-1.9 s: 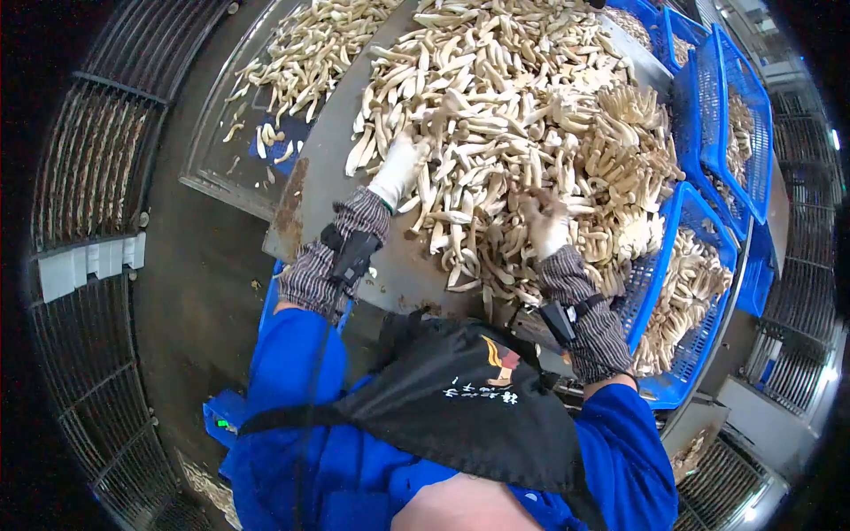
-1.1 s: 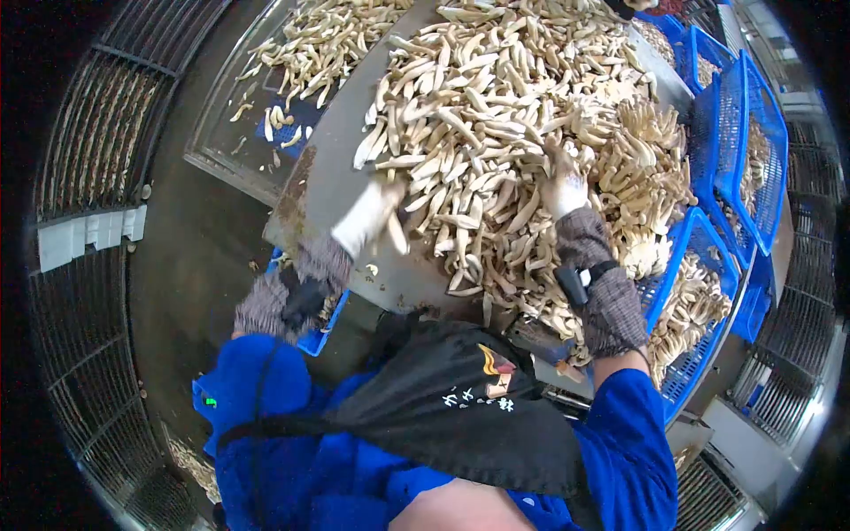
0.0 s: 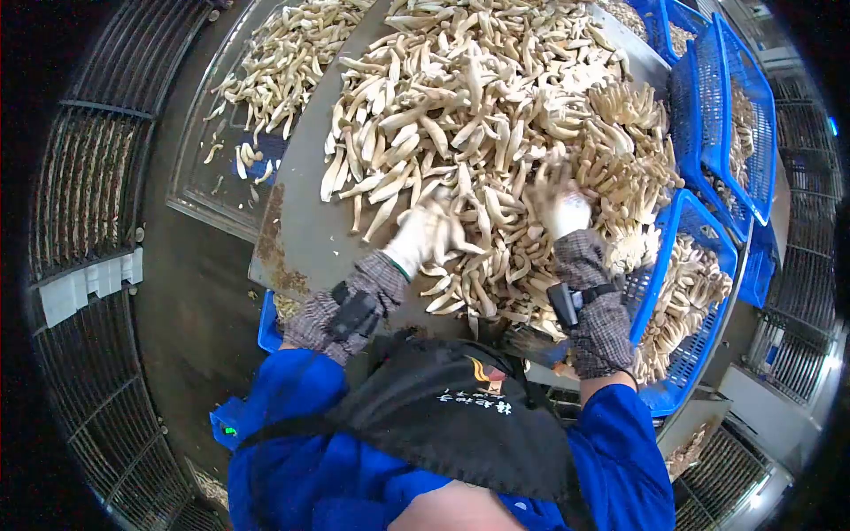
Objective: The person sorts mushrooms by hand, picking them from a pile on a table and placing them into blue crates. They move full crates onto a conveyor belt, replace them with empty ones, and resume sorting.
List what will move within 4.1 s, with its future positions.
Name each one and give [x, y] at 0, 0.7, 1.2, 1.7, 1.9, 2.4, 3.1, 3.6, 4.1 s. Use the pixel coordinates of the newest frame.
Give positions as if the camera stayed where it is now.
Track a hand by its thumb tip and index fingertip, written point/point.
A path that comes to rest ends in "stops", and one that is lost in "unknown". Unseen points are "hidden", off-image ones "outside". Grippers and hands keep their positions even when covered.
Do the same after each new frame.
small bunch of thin mushrooms: hidden [475, 163] [466, 175] [417, 149] [405, 150] [451, 183] [378, 274] [297, 318] hidden
left hand: [446, 191]/[452, 201] [478, 152]/[480, 140] [467, 186]/[452, 145] [420, 147]/[417, 140] [411, 136]/[414, 139] [454, 189]/[442, 161] [375, 260]/[371, 263] [314, 318]/[294, 307] [510, 219]/[501, 207]
right hand: [536, 189]/[561, 174] [493, 167]/[510, 141] [485, 182]/[487, 168] [497, 188]/[506, 172] [497, 175]/[515, 163] [469, 186]/[478, 174] [520, 242]/[517, 215] [531, 187]/[530, 167] [537, 211]/[540, 207]

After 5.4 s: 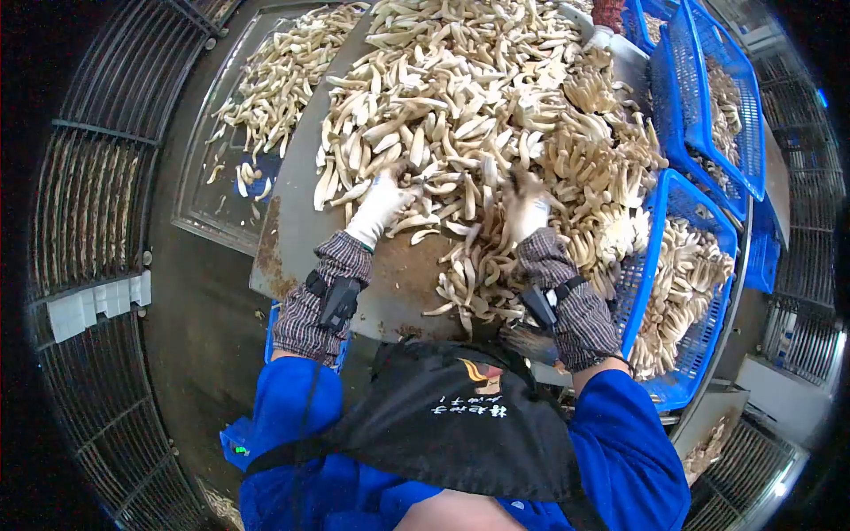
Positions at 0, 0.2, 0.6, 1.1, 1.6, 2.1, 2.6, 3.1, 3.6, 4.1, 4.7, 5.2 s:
small white mushroom piece: hidden hidden hidden hidden [281, 272] [281, 272] [281, 272] [281, 272] [281, 272] [281, 272] [284, 245] hidden
small bunch of thin mushrooms: hidden hidden [469, 212] [429, 224] [417, 223] [481, 234] [436, 238] [413, 238] [394, 251] [292, 328] hidden hidden
left hand: [422, 186]/[414, 168] [428, 173]/[413, 160] [468, 194]/[467, 185] [440, 212]/[431, 200] [430, 209]/[424, 198] [483, 227]/[489, 213] [428, 223]/[440, 215] [427, 237]/[421, 219] [398, 240]/[396, 230] [294, 322]/[293, 316] [289, 245]/[282, 240] [344, 236]/[331, 218]
right hand: [504, 186]/[517, 170] [516, 199]/[526, 185] [487, 209]/[494, 201] [471, 168]/[477, 155] [507, 199]/[524, 178] [515, 219]/[524, 201] [522, 192]/[531, 170] [503, 195]/[513, 182] [492, 218]/[496, 195] [467, 184]/[476, 160] [498, 216]/[506, 194] [452, 259]/[454, 231]

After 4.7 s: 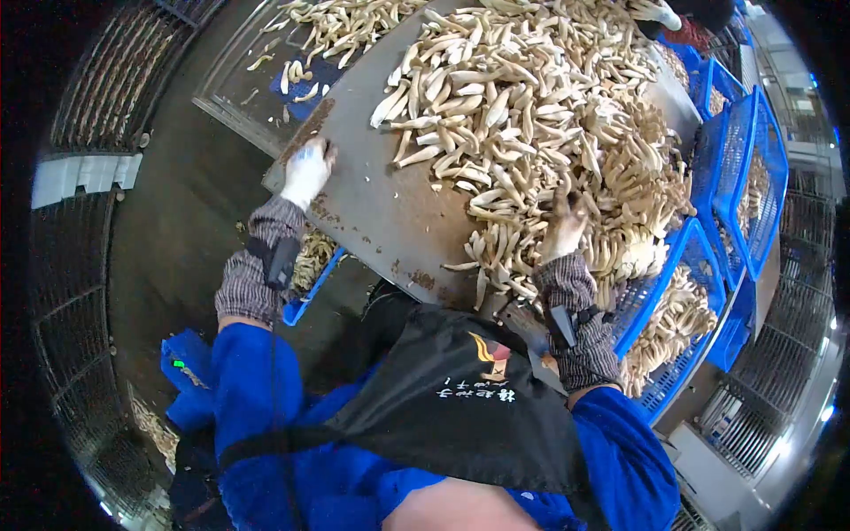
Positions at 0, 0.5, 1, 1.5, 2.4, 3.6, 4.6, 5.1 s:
left hand: [333, 149]/[326, 142] [414, 155]/[403, 134] [433, 268]/[433, 254] [444, 266]/[455, 256] [556, 138]/[550, 140] [515, 217]/[517, 210] [550, 165]/[550, 159] [401, 177]/[402, 168]
right hand: [555, 196]/[568, 180] [496, 220]/[505, 195] [532, 190]/[536, 181] [320, 248]/[323, 223] [591, 156]/[589, 149] [594, 235]/[589, 226] [556, 205]/[566, 191] [554, 202]/[559, 186]

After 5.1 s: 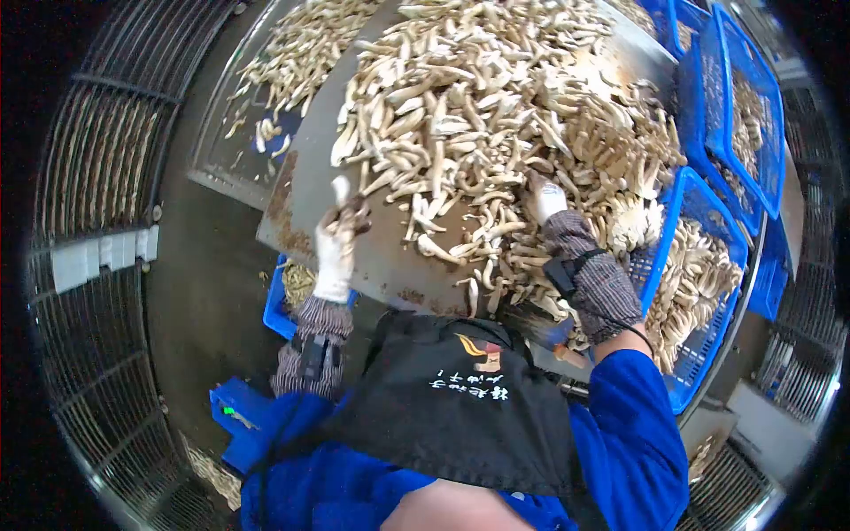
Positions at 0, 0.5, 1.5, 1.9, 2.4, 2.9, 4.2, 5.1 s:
single white mushroom: [341, 191] [284, 264] hidden hidden hidden hidden hidden hidden
left hand: [350, 211]/[353, 201] [317, 270]/[284, 251] [532, 217]/[548, 175] [513, 207]/[509, 182] [524, 217]/[534, 186] [495, 179]/[494, 162] [435, 231]/[426, 242] [521, 194]/[521, 170]
right hand: [526, 190]/[529, 173] [577, 222]/[581, 216] [478, 492]/[476, 491] [547, 394]/[554, 386] [530, 218]/[531, 204] [562, 229]/[563, 218] [580, 233]/[597, 229] [532, 196]/[540, 177]

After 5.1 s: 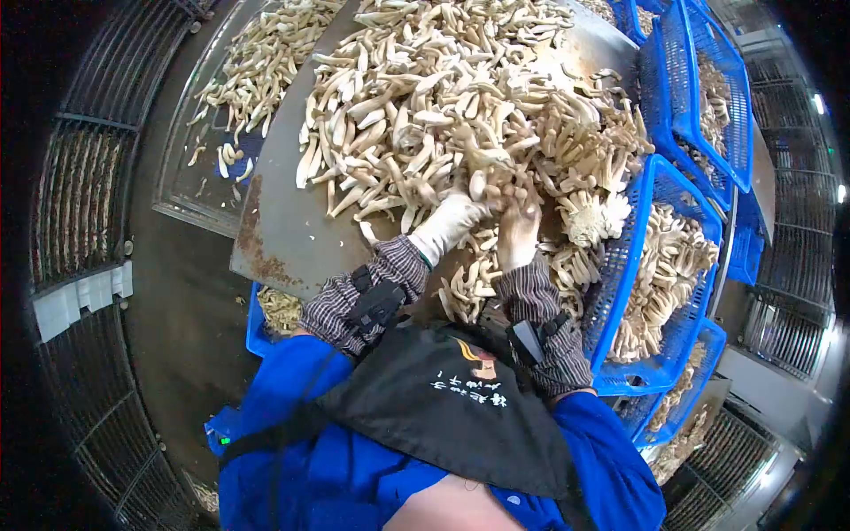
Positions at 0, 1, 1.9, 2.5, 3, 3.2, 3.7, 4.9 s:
left hand: [493, 202]/[490, 177] [463, 224]/[466, 217] [462, 241]/[459, 228] [449, 240]/[441, 221] [460, 233]/[460, 227] [455, 230]/[455, 216] [459, 214]/[460, 208] [447, 231]/[439, 212]
right hand: [504, 202]/[511, 182] [510, 235]/[505, 225] [496, 231]/[498, 215] [484, 248]/[485, 232] [473, 254]/[474, 239] [501, 232]/[501, 224] [482, 244]/[483, 225] [483, 237]/[471, 233]

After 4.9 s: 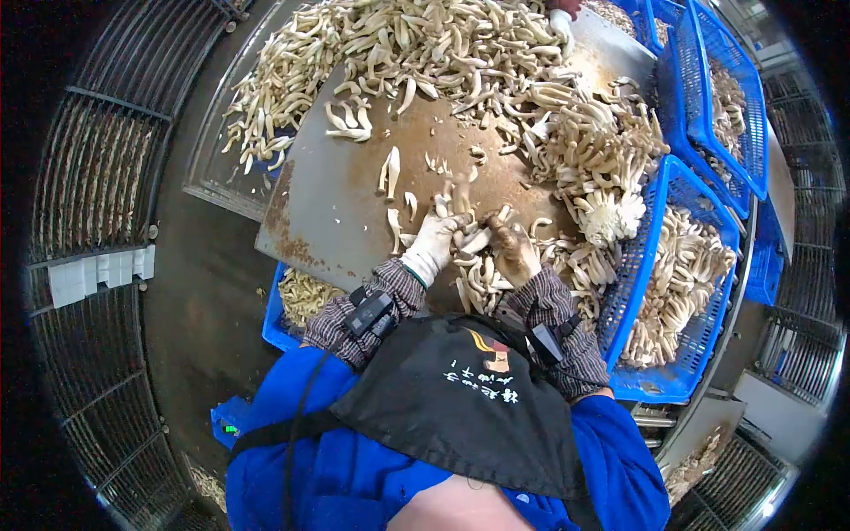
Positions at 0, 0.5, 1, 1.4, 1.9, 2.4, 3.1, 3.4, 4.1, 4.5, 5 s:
handful of long pale mushrooms: [474, 239] [470, 219] [461, 231] [446, 225] [414, 210] [379, 190] [436, 187] [437, 192] hidden hidden hidden
bunch of beige mushroom stems: hidden hidden hidden hidden hidden hidden [481, 275] [481, 275] [481, 275] [494, 187] [456, 191]
left hand: [466, 217]/[460, 200] [468, 203]/[473, 195] [464, 210]/[468, 206] [441, 201]/[431, 195] [412, 185]/[404, 177] [361, 206]/[372, 193] [416, 165]/[418, 162] [462, 256]/[474, 237] [442, 173]/[438, 159] [472, 184]/[477, 180] [432, 185]/[447, 177]
right hand: [500, 221]/[489, 219] [480, 230]/[483, 213] [498, 227]/[500, 212] [494, 202]/[501, 182] [493, 157]/[494, 148] [266, 288]/[260, 270] [457, 214]/[461, 204] [504, 150]/[511, 125] [538, 157]/[553, 136] [488, 205]/[513, 184] [482, 215]/[479, 200]

